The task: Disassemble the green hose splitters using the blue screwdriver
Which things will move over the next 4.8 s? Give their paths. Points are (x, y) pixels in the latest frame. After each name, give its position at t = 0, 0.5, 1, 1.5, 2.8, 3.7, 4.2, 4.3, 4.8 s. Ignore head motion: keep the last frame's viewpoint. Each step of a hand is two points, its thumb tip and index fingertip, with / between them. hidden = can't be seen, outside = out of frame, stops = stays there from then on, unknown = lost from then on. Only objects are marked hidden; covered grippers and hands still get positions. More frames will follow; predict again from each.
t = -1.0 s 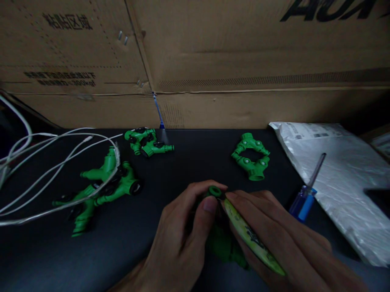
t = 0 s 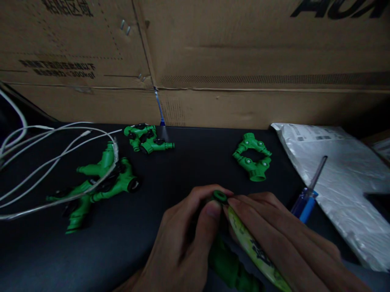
green Y-shaped hose splitter: (224, 258) (221, 247) (216, 243) (188, 206) (230, 262) (350, 167) (220, 174) (211, 183) (213, 212)
round green-edged pin badge: (256, 248) (252, 237) (246, 232) (241, 233) (321, 241) hidden (296, 197) (281, 194) (263, 189)
black threaded adapter: hidden hidden hidden hidden outside (329, 200) hidden hidden hidden
left hand: (215, 196)/(234, 196) (215, 192)/(229, 194) (212, 185)/(222, 195) (182, 157)/(192, 178) (212, 175)/(211, 192) (287, 220)/(288, 214) (226, 182)/(229, 173) (218, 176)/(222, 165) (228, 220)/(207, 198)
right hand: (244, 240)/(211, 212) (249, 235)/(217, 206) (267, 242)/(221, 207) (206, 247)/(205, 248) unknown

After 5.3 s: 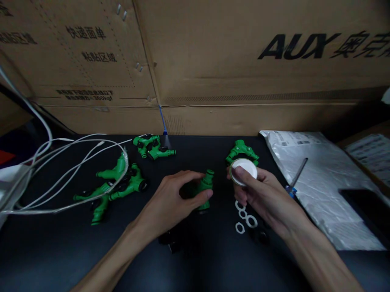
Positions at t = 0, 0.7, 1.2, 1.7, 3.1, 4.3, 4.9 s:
green Y-shaped hose splitter: (204, 189) (211, 202) (211, 206) (211, 217) (217, 216) (211, 225) (213, 231)
round green-edged pin badge: (244, 171) (244, 179) (245, 181) (243, 183) (247, 185) (244, 192) (236, 202)
left hand: (214, 190)/(209, 179) (216, 184)/(218, 180) (213, 184)/(221, 185) (213, 186)/(218, 188) (216, 186)/(222, 194) (212, 188)/(219, 195) (202, 194)/(209, 190)
right hand: (234, 168)/(230, 173) (224, 182)/(224, 186) (221, 183)/(223, 187) (219, 188)/(222, 189) (223, 185)/(225, 193) (223, 194)/(225, 203) (227, 199)/(215, 201)

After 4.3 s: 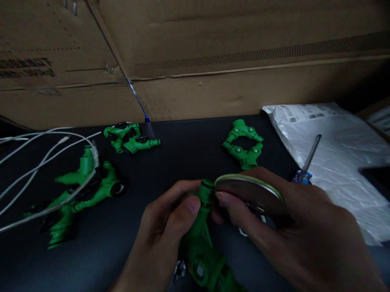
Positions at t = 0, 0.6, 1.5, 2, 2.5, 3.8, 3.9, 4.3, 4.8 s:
green Y-shaped hose splitter: (202, 250) (207, 253) (206, 260) (201, 258) (198, 249) (164, 206) (164, 208) (181, 219) (190, 225)
round green-edged pin badge: (250, 193) (238, 215) (245, 227) (246, 221) (242, 213) (214, 238) (218, 230) (252, 212) (251, 198)
left hand: (202, 191)/(214, 196) (190, 199)/(200, 189) (198, 198)/(212, 189) (201, 193)/(215, 185) (201, 190)/(212, 186) (165, 154)/(183, 160) (165, 153)/(183, 155) (172, 160)/(182, 173) (172, 163)/(181, 175)
right hand: (218, 199)/(222, 212) (225, 207)/(206, 214) (254, 238)/(211, 206) (230, 234)/(202, 207) (227, 214)/(202, 203) (187, 249)/(169, 259) (192, 238)/(180, 253) (231, 215)/(221, 235) (244, 201)/(239, 212)

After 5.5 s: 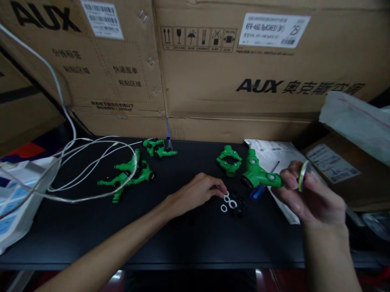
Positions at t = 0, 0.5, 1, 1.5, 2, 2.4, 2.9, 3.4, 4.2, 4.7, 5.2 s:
green Y-shaped hose splitter: (257, 174) (240, 189) (201, 176) (205, 182) (207, 164) (212, 172) (216, 172) (213, 178) (213, 177) (211, 181) (211, 182)
round green-edged pin badge: (303, 175) (284, 194) (274, 219) (268, 216) (268, 216) (268, 216) (268, 216) hidden hidden hidden hidden
left hand: (225, 195)/(229, 198) (234, 172)/(237, 190) (208, 170)/(206, 170) (209, 178)/(214, 175) (206, 177)/(203, 160) (202, 173)/(204, 165) (194, 159)/(202, 166) (198, 170)/(200, 164) (203, 186)/(206, 175) (204, 186)/(205, 186) (200, 186)/(206, 189)
right hand: (304, 178)/(295, 177) (280, 195)/(273, 197) (263, 222)/(267, 215) (273, 213)/(274, 201) (206, 167)/(206, 171) (200, 172)/(204, 184) (201, 177)/(206, 183) (200, 185)/(201, 177) (207, 180)/(206, 174) (203, 188)/(206, 185) (205, 186)/(208, 187)

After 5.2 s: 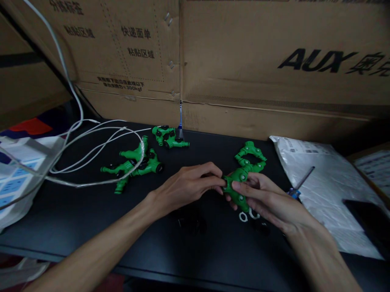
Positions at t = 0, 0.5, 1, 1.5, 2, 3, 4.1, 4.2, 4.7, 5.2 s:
green Y-shaped hose splitter: (236, 185) (241, 186) (245, 174) (241, 176) (246, 174) (241, 189) (264, 166) (274, 163) (257, 174) (229, 245)
white ring washer: (230, 181) (233, 183) (231, 174) hidden hidden (230, 188) (226, 180) (228, 195) (233, 210) (233, 210)
left hand: (219, 187)/(226, 192) (226, 189)/(231, 187) (232, 184)/(233, 179) (232, 181)/(224, 184) (229, 174)/(223, 173) (218, 187)/(226, 187) (227, 180)/(228, 181) (232, 193)/(233, 195) (220, 168)/(212, 170) (209, 194)/(213, 181)
right hand: (228, 190)/(229, 190) (239, 188)/(236, 191) (232, 180)/(229, 171) (224, 182)/(226, 173) (229, 184)/(231, 176) (230, 178)/(229, 192) (258, 157)/(262, 173) (267, 154)/(270, 169) (250, 174)/(253, 180) (225, 252)/(227, 247)

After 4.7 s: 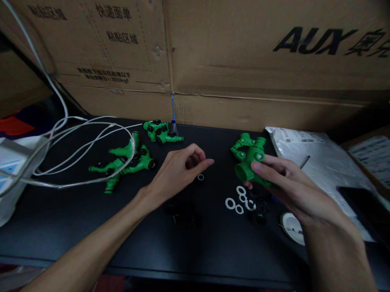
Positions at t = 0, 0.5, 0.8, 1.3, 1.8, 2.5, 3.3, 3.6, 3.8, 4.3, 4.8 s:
green Y-shaped hose splitter: (252, 165) (225, 238) (224, 233) (231, 235) stops
round green-edged pin badge: (294, 228) (294, 228) (294, 228) (296, 226) (320, 215) (240, 154) (237, 165) (237, 166) (237, 167) (236, 169) (235, 172)
black threaded adapter: (200, 176) (197, 176) (200, 173) (220, 167) (221, 165) (212, 158) (216, 161) (217, 162) (216, 163) stops
left hand: (214, 161)/(206, 164) (204, 188)/(208, 175) (205, 184)/(211, 172) (216, 174)/(223, 152) (217, 174)/(226, 155) (213, 168)/(217, 151) (209, 168)/(221, 156) (210, 169)/(223, 156) (209, 171)/(222, 157) (210, 171)/(221, 159) (209, 169)/(218, 162)
right hand: (244, 165)/(247, 171) (221, 246)/(223, 240) (232, 231)/(228, 231) (297, 230)/(296, 211) (307, 212)/(310, 199) (222, 158)/(226, 156) (224, 166)/(228, 168) (223, 167)/(226, 167) (224, 168)/(228, 169) (227, 166)/(226, 171) (231, 168)/(226, 166)

